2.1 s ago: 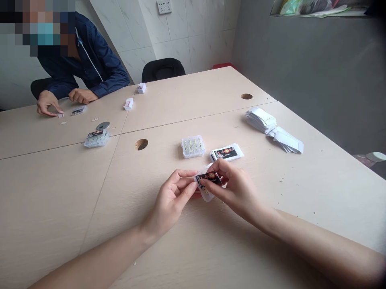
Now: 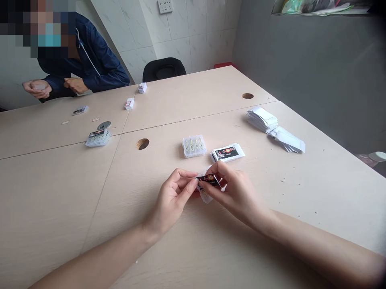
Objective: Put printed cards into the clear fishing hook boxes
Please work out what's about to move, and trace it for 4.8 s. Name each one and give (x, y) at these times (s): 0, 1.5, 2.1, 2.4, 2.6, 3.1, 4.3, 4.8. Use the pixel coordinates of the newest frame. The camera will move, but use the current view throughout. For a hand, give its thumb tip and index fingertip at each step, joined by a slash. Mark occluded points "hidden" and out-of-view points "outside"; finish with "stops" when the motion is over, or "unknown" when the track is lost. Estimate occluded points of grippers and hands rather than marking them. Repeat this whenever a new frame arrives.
left hand: (197, 180)/(197, 178) (202, 189)/(197, 176) (201, 186)/(197, 176) (202, 188)/(197, 176) (198, 183)/(198, 176) (196, 180)/(198, 172) stops

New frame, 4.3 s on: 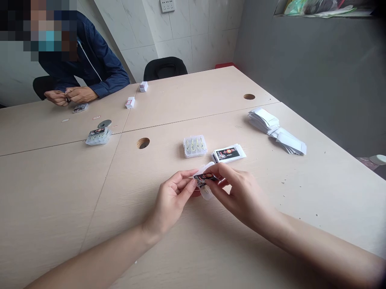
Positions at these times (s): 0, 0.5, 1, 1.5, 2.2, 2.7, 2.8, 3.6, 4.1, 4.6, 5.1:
clear plastic fishing hook box: (206, 181) (206, 181) (205, 183) (209, 185) stops
black printed card: (206, 179) (205, 179) (202, 182) (206, 185) (207, 185) (207, 185) (207, 185) (206, 187) (207, 188) (206, 187) (207, 183)
left hand: (197, 180)/(199, 171) (197, 179)/(200, 171) (197, 180)/(200, 173) (199, 183)/(203, 174) (200, 186)/(203, 177) (200, 186)/(203, 177) (200, 186)/(203, 177) (200, 184)/(204, 176) (198, 184)/(203, 175) (195, 184)/(198, 175) (196, 184)/(198, 175)
right hand: (210, 181)/(207, 180) (210, 181)/(207, 177) (210, 183)/(213, 186) (221, 186)/(217, 187) (217, 181)/(219, 184) (215, 182)/(220, 187) (215, 182)/(220, 186) (214, 187)/(219, 192) (215, 188)/(219, 195) (214, 185)/(219, 189) (214, 183)/(220, 190)

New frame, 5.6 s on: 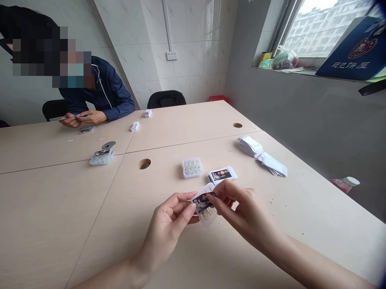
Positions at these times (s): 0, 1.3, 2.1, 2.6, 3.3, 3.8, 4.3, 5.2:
right hand: (212, 197)/(219, 206) (211, 196)/(217, 204) (211, 196)/(218, 204) (211, 197)/(218, 206) (211, 197)/(219, 204) (208, 198)/(216, 204) (211, 197)/(215, 203) (212, 200)/(211, 200)

